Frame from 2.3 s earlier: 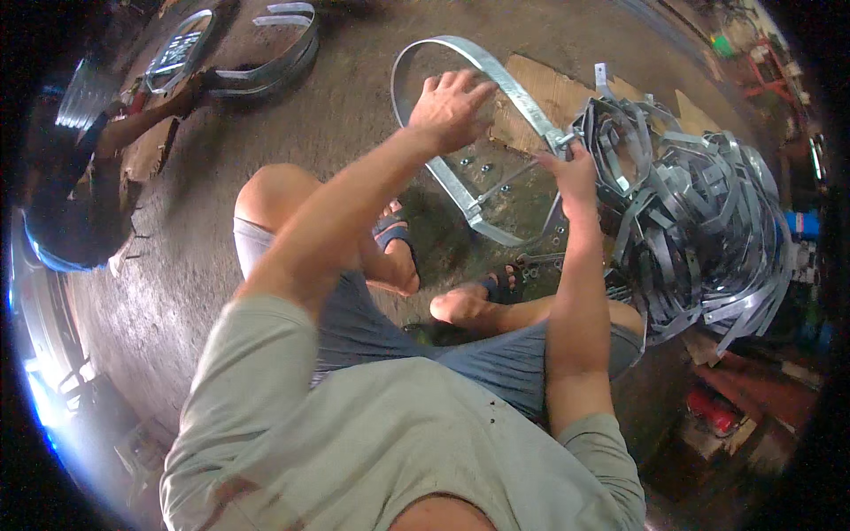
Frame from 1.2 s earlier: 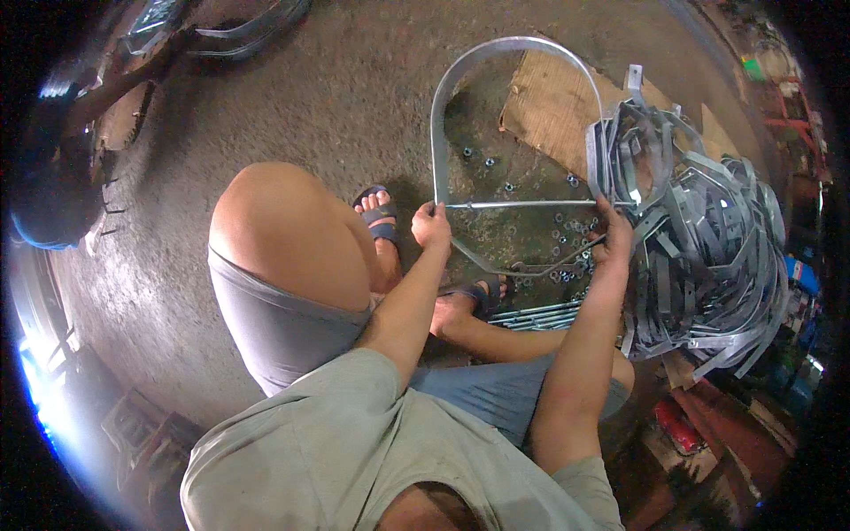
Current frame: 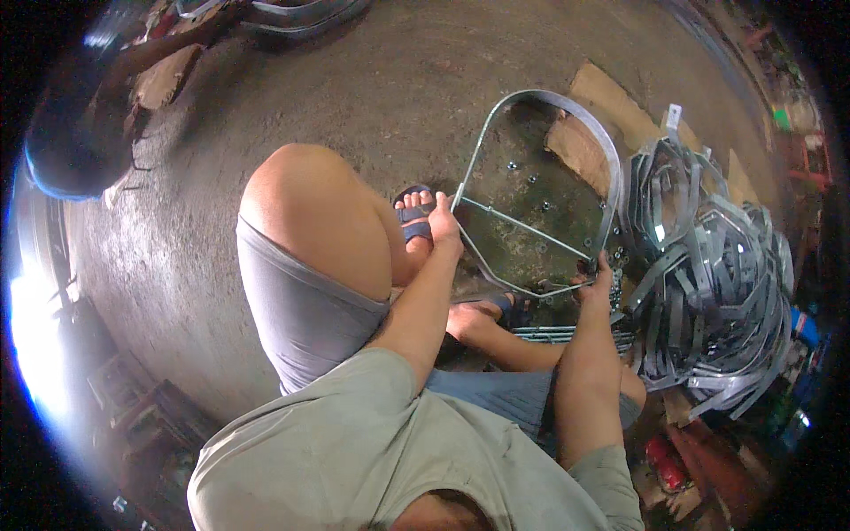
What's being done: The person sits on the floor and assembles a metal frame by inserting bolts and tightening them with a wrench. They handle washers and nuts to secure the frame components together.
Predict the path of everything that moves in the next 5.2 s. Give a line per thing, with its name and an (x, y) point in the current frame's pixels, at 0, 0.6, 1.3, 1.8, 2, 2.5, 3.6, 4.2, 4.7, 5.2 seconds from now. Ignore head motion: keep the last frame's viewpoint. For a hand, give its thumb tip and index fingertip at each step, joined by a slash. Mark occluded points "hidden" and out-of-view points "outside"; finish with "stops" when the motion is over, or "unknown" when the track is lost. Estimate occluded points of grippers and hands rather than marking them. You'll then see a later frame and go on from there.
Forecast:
D-shaped metal band frame with cross bolt: (538, 192) (546, 189) (528, 180) (497, 188) (497, 195) (491, 199) (481, 176) (494, 177) (512, 182) (520, 182)
left hand: (438, 191)/(455, 197) (479, 193)/(476, 183) (447, 160)/(444, 178) (404, 157)/(414, 177) (403, 153)/(412, 177) (406, 161)/(393, 191) (408, 155)/(382, 166) (414, 167)/(401, 180) (438, 172)/(422, 177) (446, 177)/(436, 174)
right hand: (605, 248)/(590, 257) (614, 245)/(597, 252) (597, 235)/(579, 247) (547, 246)/(528, 256) (547, 251)/(527, 261) (545, 257)/(523, 265) (550, 222)/(532, 237) (567, 217)/(549, 235) (566, 243)/(546, 255) (622, 251)/(608, 255)

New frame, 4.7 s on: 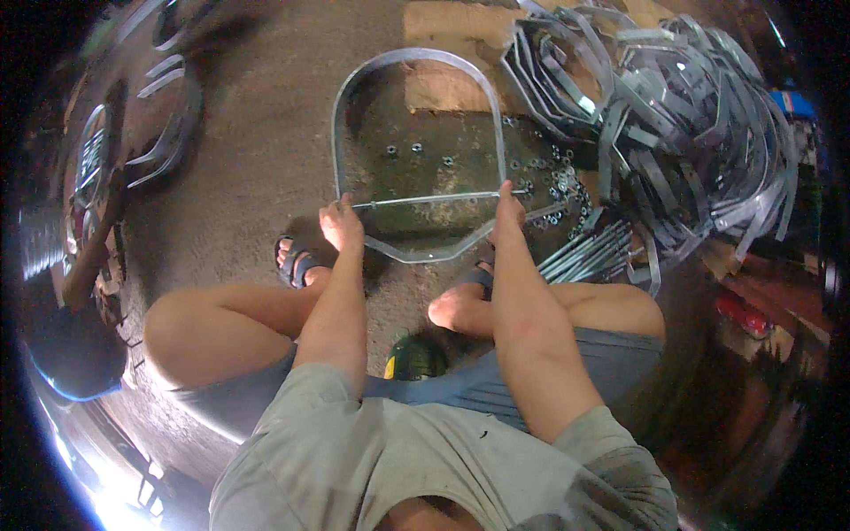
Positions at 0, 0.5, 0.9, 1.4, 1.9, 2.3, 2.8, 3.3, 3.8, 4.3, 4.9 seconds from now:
steel open-end wrench: (545, 210) (545, 210) (545, 210) (545, 210) (536, 215) (530, 220) (555, 212) (548, 208) (552, 204) (544, 201) (555, 211)
left hand: (346, 194)/(339, 205) (359, 192)/(351, 194) (354, 198)/(346, 195) (348, 203)/(341, 203) (349, 210)/(336, 207) (351, 211)/(341, 210) (348, 210)/(343, 207) (341, 211)/(340, 211) (344, 210)/(341, 212) (340, 210)/(337, 209) (365, 199)/(353, 177)
right hand: (509, 178)/(502, 199) (568, 151)/(560, 163) (596, 84)/(599, 80) (523, 198)/(518, 195) (530, 187)/(527, 193) (533, 201)/(535, 201) (553, 223)/(558, 215) (531, 223)/(542, 204) (537, 222)/(547, 206) (530, 222)/(538, 207) (540, 230)/(553, 215)

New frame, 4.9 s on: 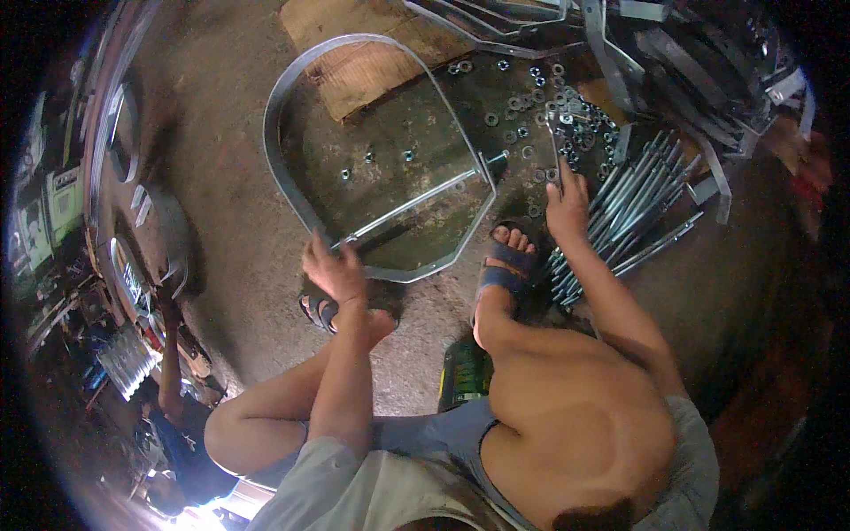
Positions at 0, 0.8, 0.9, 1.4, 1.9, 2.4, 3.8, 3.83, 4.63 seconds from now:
steel open-end wrench: (556, 157) (540, 162) (540, 163) (540, 159) (545, 158) (552, 146) (570, 140) (570, 140) (527, 150)
left hand: (343, 242)/(320, 229) (469, 173)/(452, 153) (469, 176)/(451, 155) (468, 166)/(444, 149) (462, 164)/(447, 149) (328, 258)/(311, 265) (351, 248)/(336, 244) (351, 247)/(336, 243) (336, 255)/(323, 249)
right hand: (550, 184)/(559, 158) (530, 198)/(544, 174) (533, 194)/(548, 170) (540, 191)/(554, 170) (541, 184)/(553, 167) (539, 171)/(551, 155) (557, 168)/(564, 161) (559, 169)/(565, 161) (532, 175)/(526, 155)

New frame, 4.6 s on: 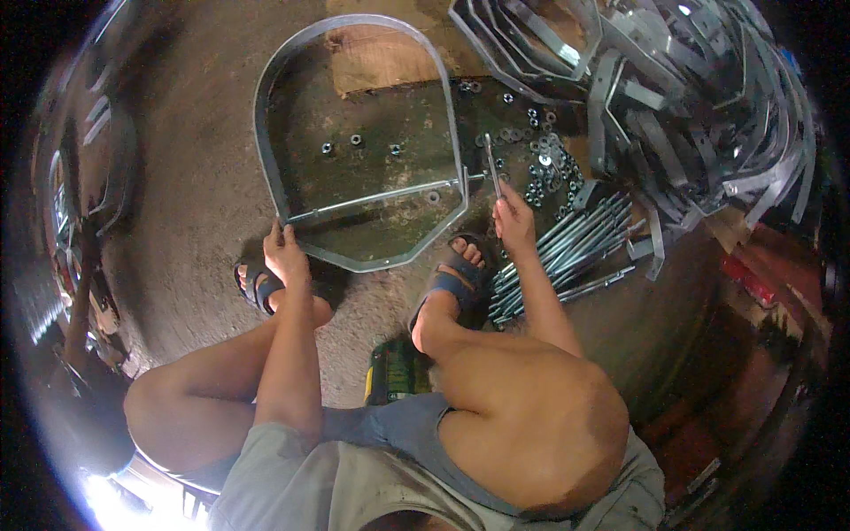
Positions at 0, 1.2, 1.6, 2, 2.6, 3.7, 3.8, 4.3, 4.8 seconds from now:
steel open-end wrench: (495, 178) (493, 180) (529, 179) (482, 185) (521, 177) (518, 188) (493, 188) (498, 180) (496, 173)
right hand: (501, 200)/(500, 181) (500, 203)/(498, 181) (508, 204)/(508, 183) (491, 207)/(489, 186) (512, 201)/(518, 182) (506, 189)/(513, 171) (493, 199)/(497, 179) (503, 200)/(508, 183) (483, 200)/(472, 189)

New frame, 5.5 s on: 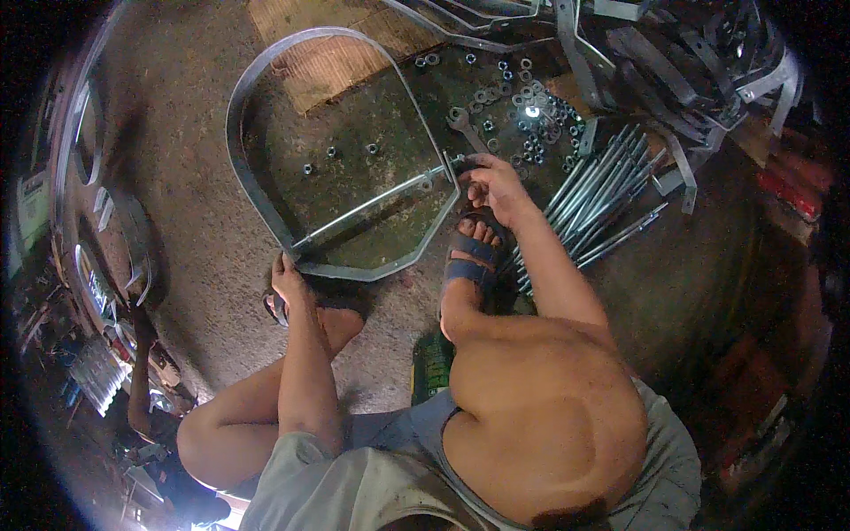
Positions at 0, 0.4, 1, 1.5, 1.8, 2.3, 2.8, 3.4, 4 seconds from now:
D-shaped metal band frame with cross bolt: (341, 155) (347, 154) (345, 156) (355, 142) (351, 151) (348, 154) stops
steel open-end wrench: (477, 143) (477, 143) (476, 146) (492, 161) (472, 148) (495, 136) (501, 138) (497, 156) (497, 156)
left hand: (286, 252)/(287, 246) (289, 251)/(288, 246) (299, 248)/(302, 243) (301, 239)/(302, 237) (291, 248)/(296, 243) (294, 250)/(301, 244) (294, 253)/(298, 248) (293, 253)/(297, 250) (440, 181)/(430, 166)
right hand: (480, 179)/(472, 171) (477, 171)/(473, 164) (494, 170)/(507, 159) (503, 170)/(505, 147) (488, 173)/(485, 148) (501, 165)/(496, 141) (512, 158)/(515, 136) (487, 137)/(485, 159) (466, 173)/(467, 170)

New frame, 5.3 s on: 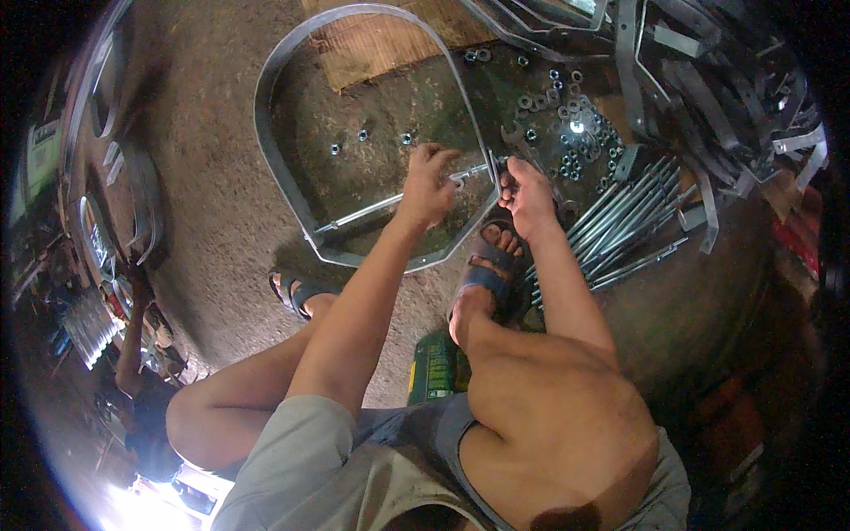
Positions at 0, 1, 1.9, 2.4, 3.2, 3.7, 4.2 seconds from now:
left hand: (445, 183)/(456, 167) (453, 179)/(452, 159) (443, 180)/(457, 166) (450, 179)/(463, 160) (455, 172)/(462, 158) (470, 176)/(469, 158) (468, 179)/(468, 156)
right hand: (511, 159)/(507, 166) (519, 159)/(516, 175) (500, 178)/(504, 184) (494, 183)/(500, 177) (496, 179)/(497, 178) (508, 164)/(506, 175) (528, 158)/(517, 178)

